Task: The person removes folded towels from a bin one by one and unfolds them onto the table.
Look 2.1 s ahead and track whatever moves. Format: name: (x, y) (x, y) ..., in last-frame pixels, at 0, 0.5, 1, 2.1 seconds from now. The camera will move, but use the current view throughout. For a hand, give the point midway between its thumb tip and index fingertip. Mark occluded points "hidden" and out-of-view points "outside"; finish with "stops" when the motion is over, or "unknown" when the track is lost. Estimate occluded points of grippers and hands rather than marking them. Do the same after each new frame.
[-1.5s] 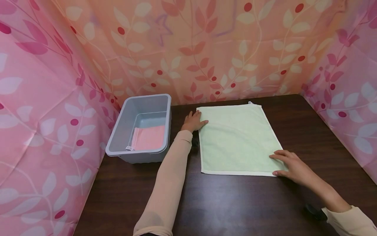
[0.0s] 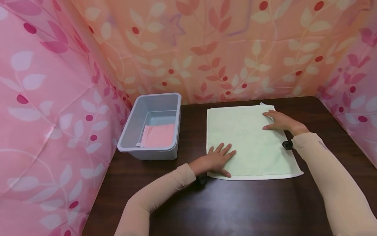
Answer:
light green towel: (250, 142) (250, 142) (241, 141) (227, 141)
left hand: (234, 164) (226, 172) (215, 173) unknown
right hand: (263, 121) (261, 118) (252, 120) unknown

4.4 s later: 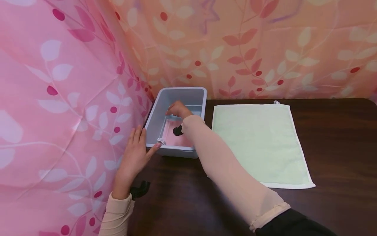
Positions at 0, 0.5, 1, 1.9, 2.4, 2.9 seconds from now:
pink towel: (176, 135) (176, 135) (174, 135) (176, 127) (176, 119) hidden
right hand: (165, 111) (166, 120) (167, 119) (161, 108) (159, 95) unknown

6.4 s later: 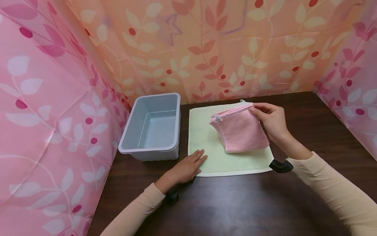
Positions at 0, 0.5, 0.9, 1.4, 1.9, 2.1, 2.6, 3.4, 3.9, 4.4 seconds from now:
pink towel: (241, 129) (246, 130) (246, 131) (247, 131) (246, 131) (246, 131) (246, 130) (246, 131) (255, 129) (266, 130)
right hand: (250, 106) (256, 106) (260, 110) (261, 115) (246, 118) (235, 130) (231, 143) (255, 125) (286, 119) (312, 128)

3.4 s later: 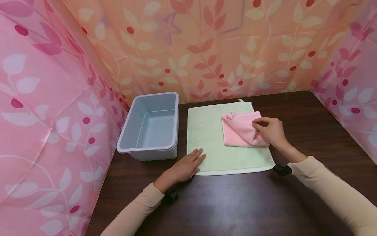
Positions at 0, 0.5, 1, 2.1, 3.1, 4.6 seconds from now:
pink towel: (244, 130) (254, 128) (264, 129) (267, 129) (267, 130) (271, 130)
right hand: (253, 124) (283, 118) (309, 127) (319, 136) (305, 127) (290, 130)

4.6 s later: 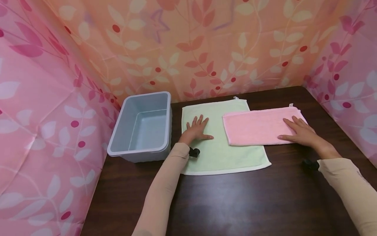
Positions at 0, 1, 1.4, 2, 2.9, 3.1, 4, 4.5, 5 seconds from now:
pink towel: (265, 127) (265, 127) (264, 127) (266, 127) (268, 127) (269, 128) (270, 134) (270, 135) (271, 137)
right hand: (283, 127) (296, 107) (295, 108) (296, 106) (295, 119) (296, 125) (304, 160) (300, 160) (297, 120)

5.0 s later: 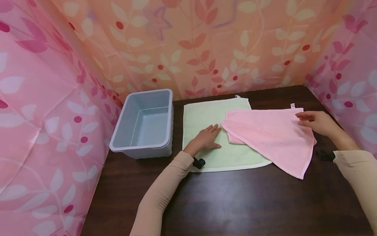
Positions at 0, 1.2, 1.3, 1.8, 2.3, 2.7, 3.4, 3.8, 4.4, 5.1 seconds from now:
pink towel: (273, 136) (273, 136) (273, 136) (272, 136) (272, 136) (272, 136) (269, 140) (268, 143) stops

